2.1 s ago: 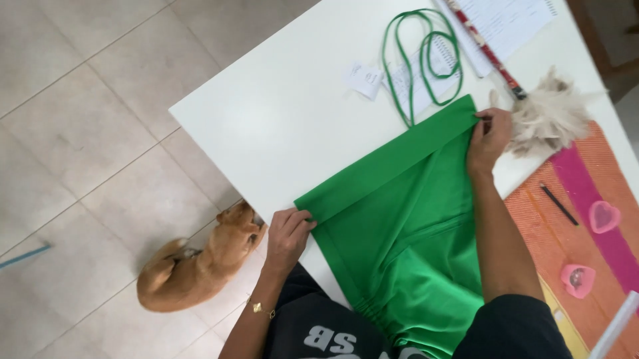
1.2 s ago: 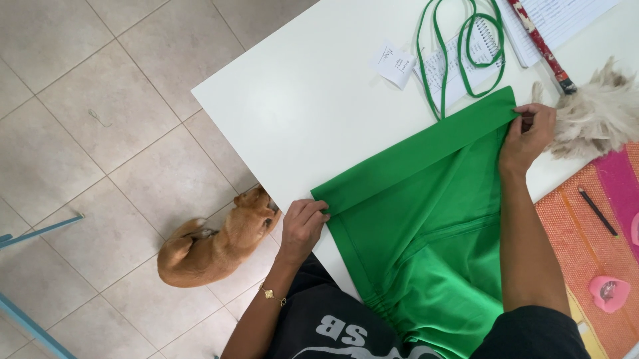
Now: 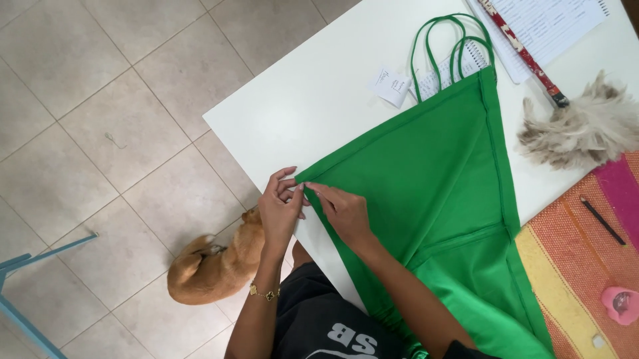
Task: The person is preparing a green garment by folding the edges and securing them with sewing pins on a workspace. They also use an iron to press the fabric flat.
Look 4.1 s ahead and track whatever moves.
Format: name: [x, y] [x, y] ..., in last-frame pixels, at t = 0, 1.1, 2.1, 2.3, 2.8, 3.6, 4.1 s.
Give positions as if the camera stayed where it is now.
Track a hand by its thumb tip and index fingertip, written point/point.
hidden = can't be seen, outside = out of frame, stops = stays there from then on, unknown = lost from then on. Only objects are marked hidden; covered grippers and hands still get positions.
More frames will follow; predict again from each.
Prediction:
green garment: [439, 229] [440, 228] [440, 230] [443, 231] [458, 248] [458, 253] [466, 265]
left hand: [301, 187]/[294, 171] [302, 185]/[297, 179] [290, 194]/[298, 185] [290, 196]/[299, 186] [283, 195]/[300, 186] stops
right hand: [319, 190]/[307, 184] [333, 197]/[319, 185] [312, 189]/[304, 181] [321, 185]/[313, 177] [323, 183]/[318, 175] [326, 183]/[319, 174] [319, 186]/[313, 175]

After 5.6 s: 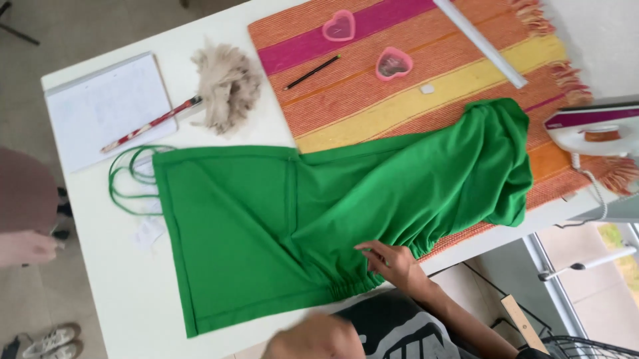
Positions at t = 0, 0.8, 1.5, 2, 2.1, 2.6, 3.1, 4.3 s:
green garment: [339, 214] [363, 207] [361, 217] [354, 211] [354, 207] [344, 211] [330, 221] [293, 131]
left hand: [342, 358]/[360, 355] [280, 172]/[278, 163] [287, 191]/[292, 185] [270, 167]/[269, 167] [251, 170]/[251, 170] [127, 255]/[132, 248] [294, 225]/[289, 210] [117, 94]/[113, 91]
right hand: [370, 254]/[360, 246] [437, 125]/[434, 111] [436, 140]/[435, 129] [499, 114]/[506, 97] [505, 109]/[512, 94] [539, 125]/[521, 99] [470, 175]/[468, 153] unknown

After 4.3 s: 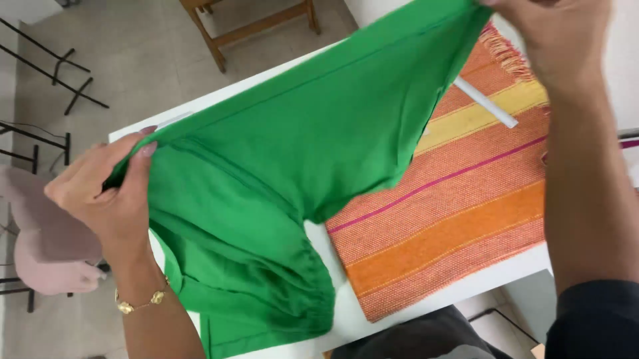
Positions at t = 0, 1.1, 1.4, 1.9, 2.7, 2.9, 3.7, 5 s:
green garment: [290, 170] [325, 263] [330, 265] [350, 285] [333, 214] [327, 219] [318, 229] [322, 219]
left hand: [158, 146]/[155, 144] outside outside/[356, 356] outside/[256, 349] [285, 150]/[284, 148] [308, 165]/[311, 151] [354, 299]/[356, 290] [410, 183]/[416, 178]

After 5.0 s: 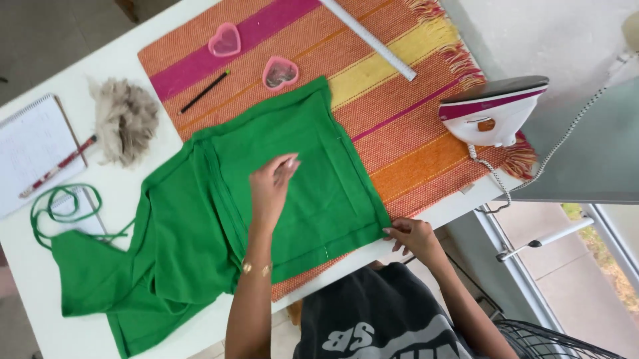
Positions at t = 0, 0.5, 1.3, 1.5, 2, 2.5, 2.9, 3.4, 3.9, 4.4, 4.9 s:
green garment: [220, 204] [275, 182] [271, 173] [263, 182] [233, 197] [229, 207] [227, 206] [243, 197] [252, 201] [275, 183] [283, 185]
left hand: [289, 163]/[297, 156] [325, 96]/[326, 85] [265, 87]/[271, 86] [260, 105]/[267, 95] [331, 249]/[330, 236] [328, 247]/[328, 237] [328, 253]/[319, 242] [352, 211]/[359, 191] [318, 105]/[320, 94] [313, 78]/[317, 60] [336, 77]/[339, 74]
right hand: [388, 232]/[388, 232] [388, 228]/[394, 236] [356, 231]/[360, 240] [347, 237]/[351, 243] [349, 261]/[337, 244] [357, 267]/[340, 251] [340, 259]/[339, 243] [402, 211]/[403, 210] [400, 216]/[402, 216] [400, 222]/[404, 220] [399, 227]/[403, 226]

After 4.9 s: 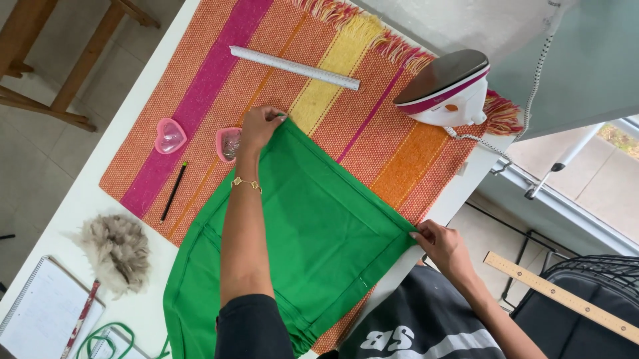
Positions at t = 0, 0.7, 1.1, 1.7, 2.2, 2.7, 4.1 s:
green garment: [285, 249] [223, 287] [215, 292] [218, 264] [225, 261] [212, 270] [206, 308]
left hand: [286, 120]/[287, 116] [275, 205]/[253, 186] [249, 185]/[243, 172] [242, 155]/[239, 154] [253, 160]/[250, 157] [268, 176]/[249, 154] [212, 244]/[206, 247]
right hand: [415, 237]/[418, 234] [324, 178]/[313, 156] [283, 168]/[272, 156] [266, 167]/[258, 154] [276, 164]/[265, 155] [282, 125]/[290, 114] [315, 203]/[310, 201]

